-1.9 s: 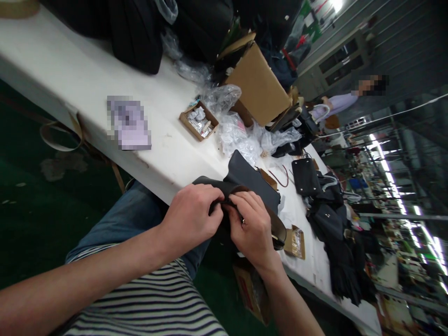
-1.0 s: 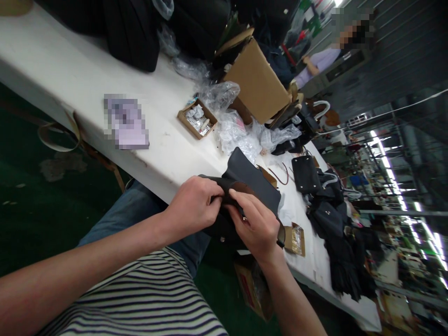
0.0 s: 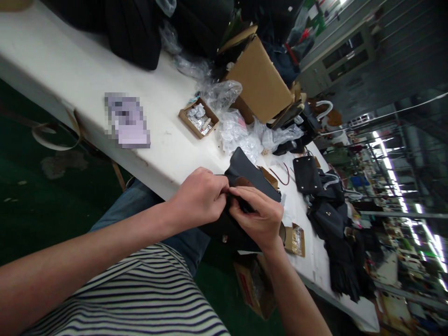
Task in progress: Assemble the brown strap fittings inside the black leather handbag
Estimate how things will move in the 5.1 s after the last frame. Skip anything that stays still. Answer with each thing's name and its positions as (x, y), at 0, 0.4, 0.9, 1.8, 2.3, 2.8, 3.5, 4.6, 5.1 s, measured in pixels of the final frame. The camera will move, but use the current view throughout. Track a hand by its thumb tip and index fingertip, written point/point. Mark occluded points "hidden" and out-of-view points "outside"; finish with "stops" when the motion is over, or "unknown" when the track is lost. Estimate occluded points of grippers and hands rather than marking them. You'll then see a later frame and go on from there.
black leather handbag with brown lining: (237, 205) (238, 206) (240, 206) (250, 207) stops
left hand: (222, 194)/(224, 200) (222, 194)/(224, 197) (227, 186)/(228, 190) (237, 177)/(235, 181) (239, 171)/(235, 173) (242, 169)/(250, 165) (239, 174)/(243, 172) (240, 172)/(240, 178) (240, 173)/(244, 179)
right hand: (236, 199)/(229, 191) (238, 197)/(233, 190) (239, 190)/(238, 180) (249, 182)/(247, 171) (251, 175)/(248, 166) (252, 176)/(254, 165) (249, 179)/(257, 174) stops

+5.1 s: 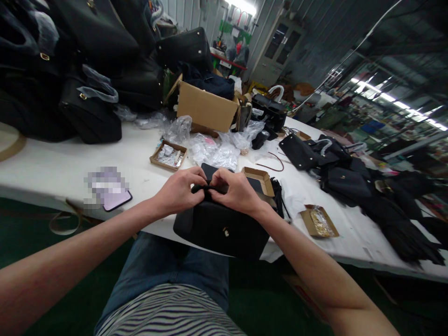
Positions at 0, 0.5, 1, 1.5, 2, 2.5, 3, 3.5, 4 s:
right hand: (212, 192)/(215, 187) (211, 192)/(209, 187) (209, 191)/(204, 195) (208, 190)/(212, 197) (207, 193)/(212, 200) (206, 192)/(211, 200) (208, 196)/(206, 196) (208, 195)/(207, 201) (208, 196)/(206, 201)

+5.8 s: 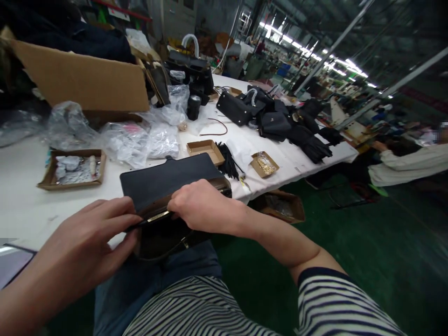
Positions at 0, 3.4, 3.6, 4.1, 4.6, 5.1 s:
black leather handbag with brown lining: (175, 210) (169, 204) (167, 205) (153, 216) (145, 221) (146, 222)
left hand: (135, 226)/(143, 227) (133, 211)/(138, 213) (133, 212)/(137, 215) (130, 217)/(138, 214) stops

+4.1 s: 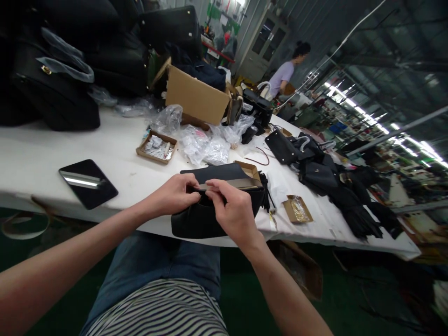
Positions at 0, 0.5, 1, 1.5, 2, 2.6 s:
black leather handbag with brown lining: (216, 203) (206, 204) (205, 205) (203, 207) (199, 208) (199, 209)
left hand: (198, 196)/(200, 197) (195, 199)/(197, 201) (195, 198)/(198, 199) (195, 200)/(198, 201) (194, 202)/(198, 203) (192, 204)/(196, 205)
right hand: (212, 192)/(203, 189) (207, 195)/(196, 197) (205, 195)/(198, 199) (202, 198)/(197, 202) (201, 201)/(197, 203) (201, 204)/(195, 198)

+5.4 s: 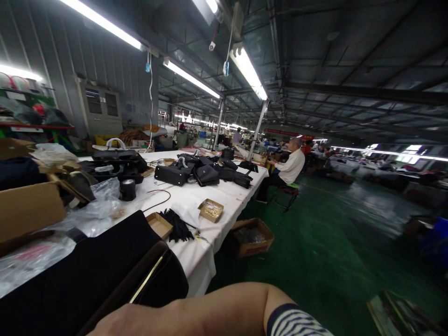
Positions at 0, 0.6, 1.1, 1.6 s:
black leather handbag with brown lining: hidden (79, 325) (98, 332) outside

